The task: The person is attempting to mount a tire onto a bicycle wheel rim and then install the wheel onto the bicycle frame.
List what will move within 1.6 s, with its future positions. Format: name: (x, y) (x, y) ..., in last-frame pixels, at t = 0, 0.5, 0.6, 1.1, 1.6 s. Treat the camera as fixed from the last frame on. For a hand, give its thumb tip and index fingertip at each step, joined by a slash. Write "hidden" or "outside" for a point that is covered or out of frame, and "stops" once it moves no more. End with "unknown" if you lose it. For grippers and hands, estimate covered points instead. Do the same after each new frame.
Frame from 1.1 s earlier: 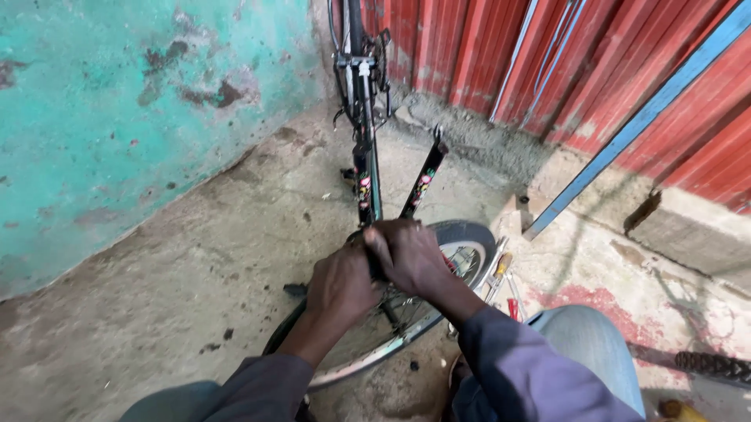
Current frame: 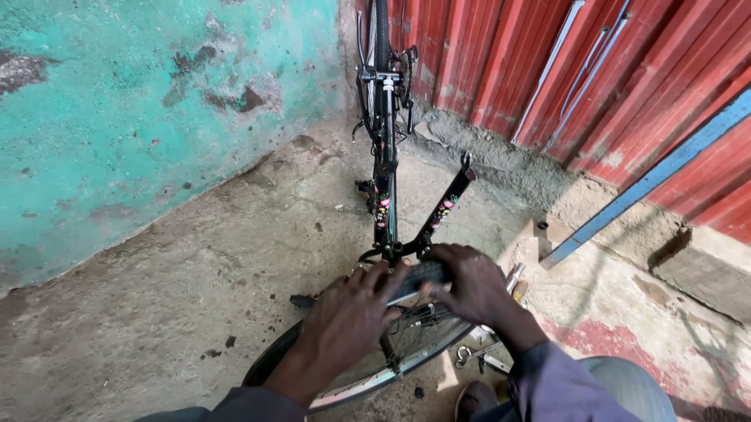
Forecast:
bicycle wheel with black tire: (385, 326) (360, 318) (343, 319) (304, 283) (329, 274)
left hand: (396, 307)/(396, 258) (332, 306)/(321, 290) (323, 294)/(304, 283) (235, 221)/(214, 201) (307, 295)/(302, 282)
right hand: (419, 289)/(429, 261) (433, 292)/(428, 269) (426, 301)/(421, 282) (367, 314)/(374, 312) (361, 319)/(371, 312)

